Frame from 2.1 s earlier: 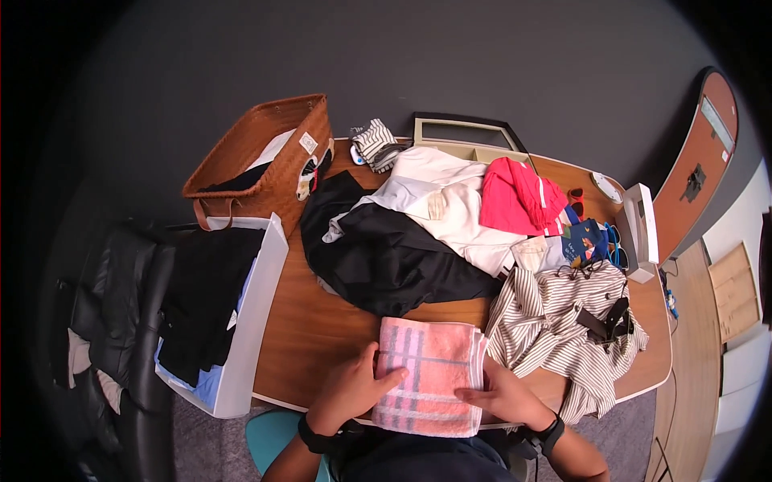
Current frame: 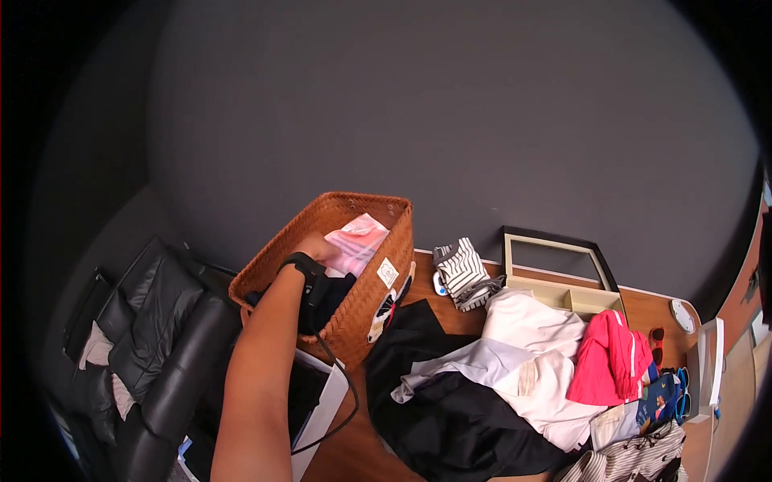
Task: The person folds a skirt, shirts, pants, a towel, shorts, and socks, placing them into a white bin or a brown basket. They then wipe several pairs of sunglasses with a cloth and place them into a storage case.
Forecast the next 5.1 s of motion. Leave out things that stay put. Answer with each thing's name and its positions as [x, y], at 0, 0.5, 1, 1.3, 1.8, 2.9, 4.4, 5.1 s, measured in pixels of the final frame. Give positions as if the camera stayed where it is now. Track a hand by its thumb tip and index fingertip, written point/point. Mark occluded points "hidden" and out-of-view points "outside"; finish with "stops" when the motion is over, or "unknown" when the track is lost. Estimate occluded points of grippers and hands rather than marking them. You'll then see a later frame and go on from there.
red shorts with white stripes: [609, 358] [609, 358] [609, 358] [610, 365] outside outside outside outside

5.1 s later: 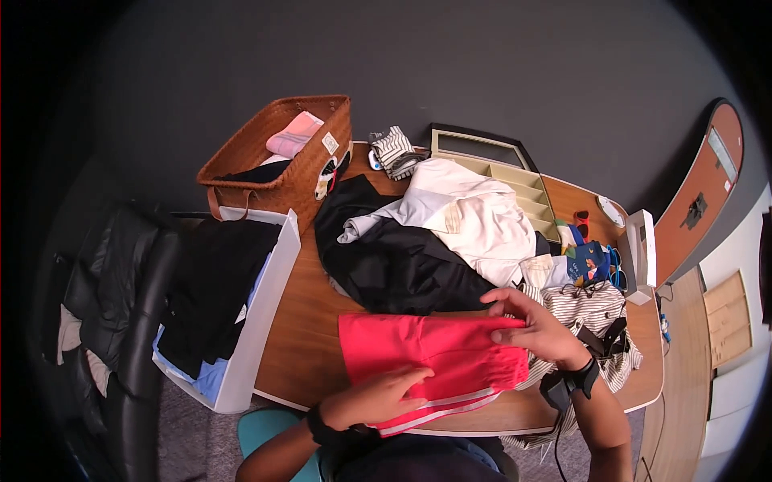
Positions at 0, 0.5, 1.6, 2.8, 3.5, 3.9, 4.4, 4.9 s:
red shorts with white stripes: [428, 359] [383, 370] [388, 334] [298, 127] stops
light gray sock with cream end: [408, 213] [408, 213] [408, 213] hidden [385, 190] [307, 259] [378, 396] [338, 337]
left hand: [422, 401]/[432, 370] [334, 334]/[342, 328] [340, 342]/[350, 309] [342, 124]/[344, 126] [392, 169]/[396, 165] [211, 234]/[258, 191] [369, 399]/[367, 392] [271, 288]/[294, 261]
right hand: [491, 341]/[482, 303] [408, 384]/[400, 336] [427, 331]/[395, 319] [392, 382]/[372, 376] [388, 388]/[370, 383] [388, 386]/[368, 379] [378, 388]/[358, 372] [415, 408]/[403, 396]

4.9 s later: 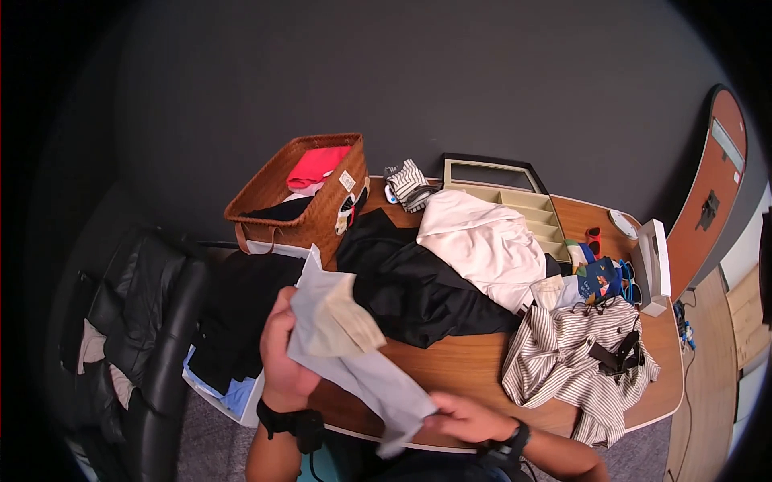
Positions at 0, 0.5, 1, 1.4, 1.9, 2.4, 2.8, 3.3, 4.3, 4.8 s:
light gray sock with cream end: [356, 359] [428, 402] [430, 399] [460, 407] [453, 412] [443, 407] [442, 412] [440, 395] [285, 191] [294, 206]
left hand: [294, 315]/[314, 292] [357, 357]/[346, 337] [365, 356]/[362, 351] [470, 439]/[472, 424] [411, 395]/[402, 389] [440, 422]/[444, 406] [425, 410]/[414, 400] [432, 388]/[432, 367] [274, 170]/[269, 171] [257, 226]/[260, 223]
right hand: [425, 424]/[415, 413] [492, 420]/[484, 385] [500, 420]/[488, 405] [503, 400]/[494, 402] [491, 428]/[486, 402] [458, 434]/[453, 422] [460, 410]/[474, 379] [449, 393]/[443, 385] [433, 392]/[422, 386] [429, 396]/[421, 390]

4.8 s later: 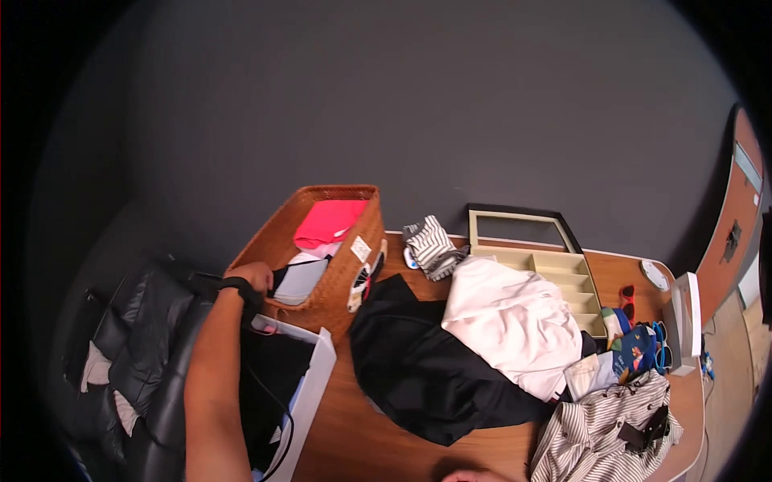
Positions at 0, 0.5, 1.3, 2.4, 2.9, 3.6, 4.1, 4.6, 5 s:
white T-shirt: [513, 319] [513, 319] [525, 318] [483, 419] [592, 436] outside [498, 456] stops
left hand: [260, 294]/[265, 289] [280, 247]/[282, 240] [483, 230]/[486, 228] [389, 263]/[424, 264] [431, 470]/[441, 431] [163, 470]/[170, 438] [380, 405]/[376, 391] [390, 414]/[394, 394] outside
right hand: outside outside outside [657, 458]/[643, 453] unknown

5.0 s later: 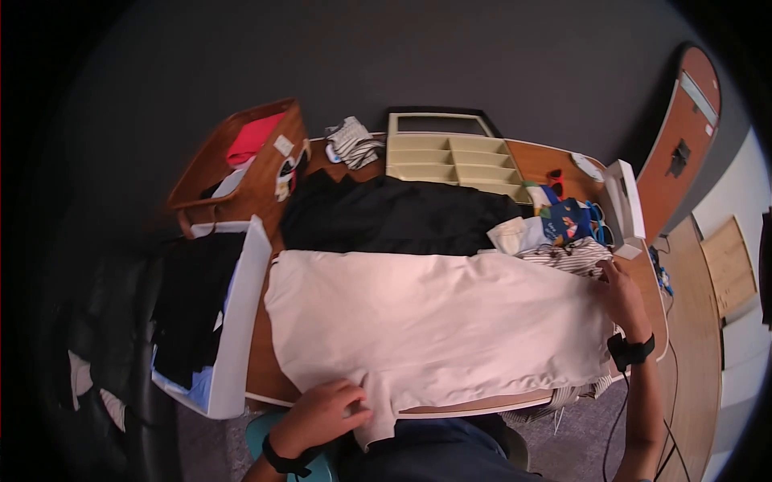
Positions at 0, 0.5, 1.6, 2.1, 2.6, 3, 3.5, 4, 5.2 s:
white T-shirt: [434, 325] [423, 328] [414, 321] [428, 315] [424, 315] [419, 314] [427, 321] [425, 317] [483, 346]
left hand: [370, 417]/[361, 401] [343, 431]/[346, 417] [341, 387]/[355, 366] [316, 335]/[308, 313] [320, 332]/[329, 317] [340, 333]/[346, 307] [292, 317]/[273, 300] [273, 307]/[269, 288] [421, 339]/[410, 306]
right hand: [603, 285]/[601, 263] [390, 435]/[369, 399] [389, 411]/[374, 377] [410, 359]/[415, 312] [410, 400]/[395, 381] [360, 343]/[358, 311] [405, 312]/[409, 294] [373, 371]/[356, 340] [548, 348]/[561, 318]

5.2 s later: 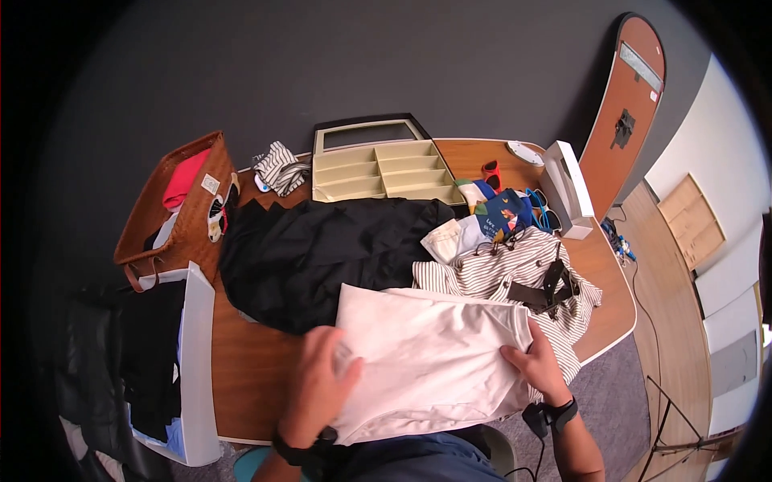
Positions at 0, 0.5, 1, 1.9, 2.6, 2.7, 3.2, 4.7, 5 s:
white T-shirt: [428, 361] [386, 366] [315, 374] [362, 377] [247, 354] [170, 311] [153, 218] [145, 230] [145, 230]
striped button-up shirt: [521, 280] [521, 280] [521, 280] [521, 280] [521, 280] [521, 280] [521, 280] [521, 280] [522, 298]
left hand: [361, 365]/[343, 334] [305, 366]/[308, 340] [259, 361]/[262, 328] [354, 403]/[345, 372] [277, 365]/[282, 315] [203, 310]/[204, 256] [151, 229]/[147, 224] [426, 291]/[430, 252] [401, 252]/[402, 250]
right hand: [501, 350]/[511, 317] [473, 364]/[498, 313] [354, 384]/[344, 351] [412, 351]/[411, 309] [394, 392]/[384, 362] [376, 394]/[363, 366] [347, 389]/[331, 376] [465, 360]/[459, 333] [513, 351]/[514, 322]

